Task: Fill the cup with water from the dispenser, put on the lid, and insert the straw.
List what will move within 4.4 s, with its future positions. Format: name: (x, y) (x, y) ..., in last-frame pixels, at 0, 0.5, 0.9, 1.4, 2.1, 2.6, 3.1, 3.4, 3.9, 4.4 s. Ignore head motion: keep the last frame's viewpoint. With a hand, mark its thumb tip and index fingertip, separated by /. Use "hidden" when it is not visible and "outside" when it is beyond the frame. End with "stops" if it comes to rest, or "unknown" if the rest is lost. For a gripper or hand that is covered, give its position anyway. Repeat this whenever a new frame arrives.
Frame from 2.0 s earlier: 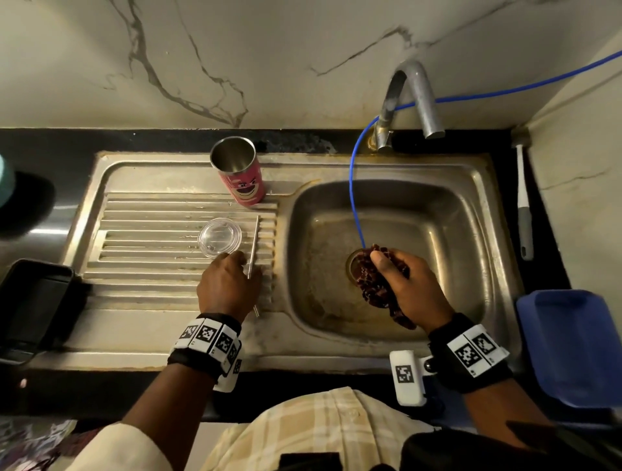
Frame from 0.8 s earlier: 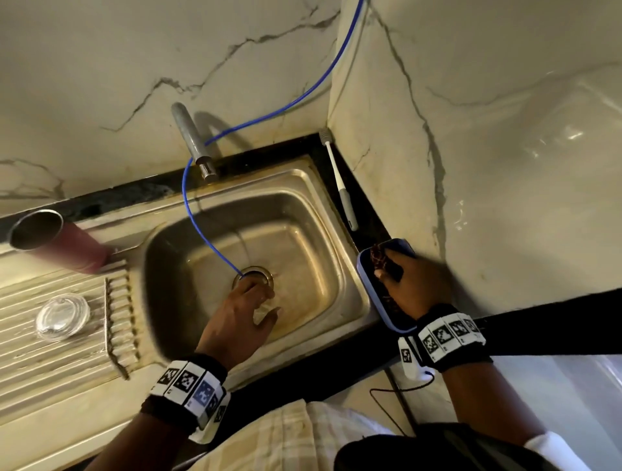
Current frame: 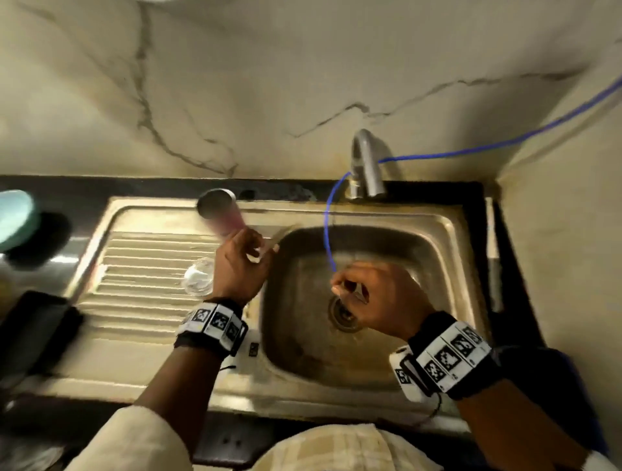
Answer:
pink steel tumbler with bear face: (223, 214) (223, 213) (275, 208) (472, 167) hidden hidden hidden hidden hidden hidden
left hand: (274, 248)/(261, 246) (246, 219)/(209, 199) (296, 225)/(267, 182) (544, 205)/(490, 103) unknown
right hand: (338, 290)/(337, 289) (302, 270)/(301, 271) (305, 249)/(310, 208) (414, 228)/(485, 127) unknown

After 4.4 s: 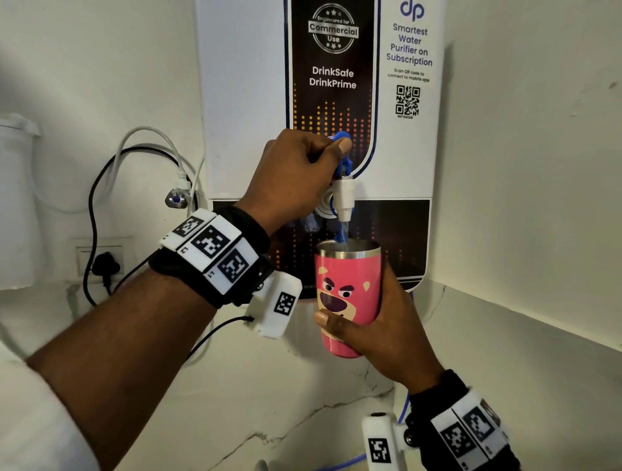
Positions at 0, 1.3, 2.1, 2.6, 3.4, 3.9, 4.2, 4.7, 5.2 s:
pink steel tumbler with bear face: (348, 296) (346, 298) (347, 301) (346, 301) (350, 309) (329, 420) outside outside outside
blue dispenser tap lever: (343, 145) (343, 145) (343, 145) (343, 146) (352, 156) hidden hidden hidden hidden
left hand: (342, 137)/(333, 172) (342, 139)/(336, 175) (342, 139)/(332, 176) (342, 138)/(336, 173) (349, 155)/(345, 169) (351, 427)/(321, 331) outside/(290, 457) outside outside
right hand: (321, 322)/(351, 264) (314, 321)/(352, 261) (318, 329)/(351, 267) (318, 326)/(351, 265) (325, 333)/(354, 279) (302, 469)/(331, 382) outside outside outside

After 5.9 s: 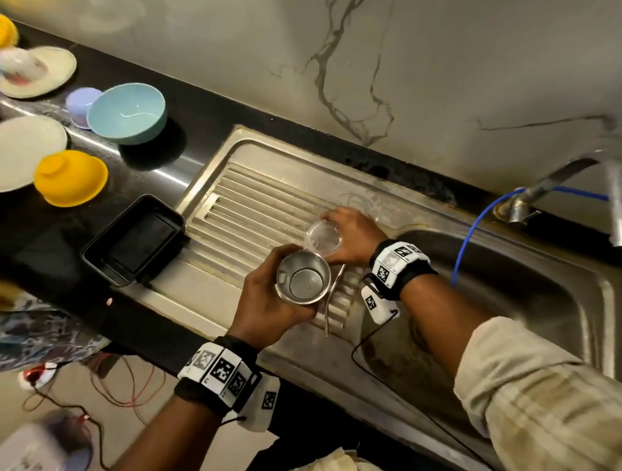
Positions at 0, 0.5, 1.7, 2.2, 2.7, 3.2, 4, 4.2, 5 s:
clear round plastic lid: (323, 237) (329, 260) (309, 274) stops
bent metal straw: (330, 291) (330, 291) (330, 291) (330, 291) (339, 281) (369, 271) (402, 238) (421, 220) (357, 244)
left hand: (319, 307)/(300, 254) (324, 304)/(307, 251) (326, 304)/(296, 241) (330, 304)/(299, 244) (330, 303)/(299, 243) (334, 306)/(296, 248) (339, 307)/(306, 247) (340, 303)/(305, 246) (335, 299)/(306, 247)
right hand: (314, 265)/(320, 220) (315, 301)/(323, 228) (296, 309)/(304, 235) (345, 295)/(355, 278) (339, 277)/(347, 287) (366, 258)/(382, 238) (389, 237)/(376, 234) (403, 222)/(383, 229) (341, 252)/(340, 253)

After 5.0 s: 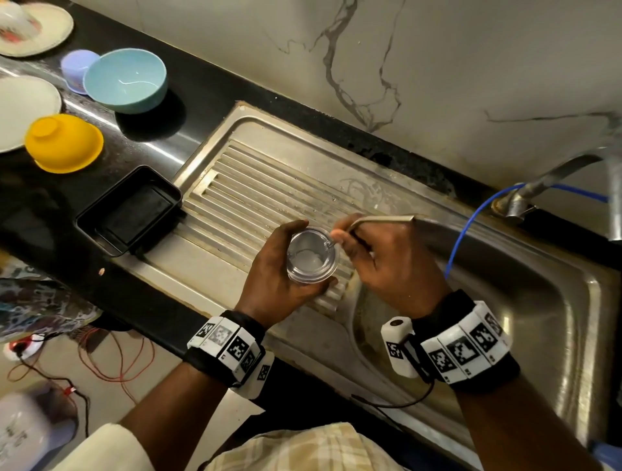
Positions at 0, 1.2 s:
bent metal straw: (358, 222) (340, 240)
left hand: (331, 279)/(305, 226) (315, 285)/(310, 246)
right hand: (341, 230)/(340, 232) (299, 274)/(315, 219)

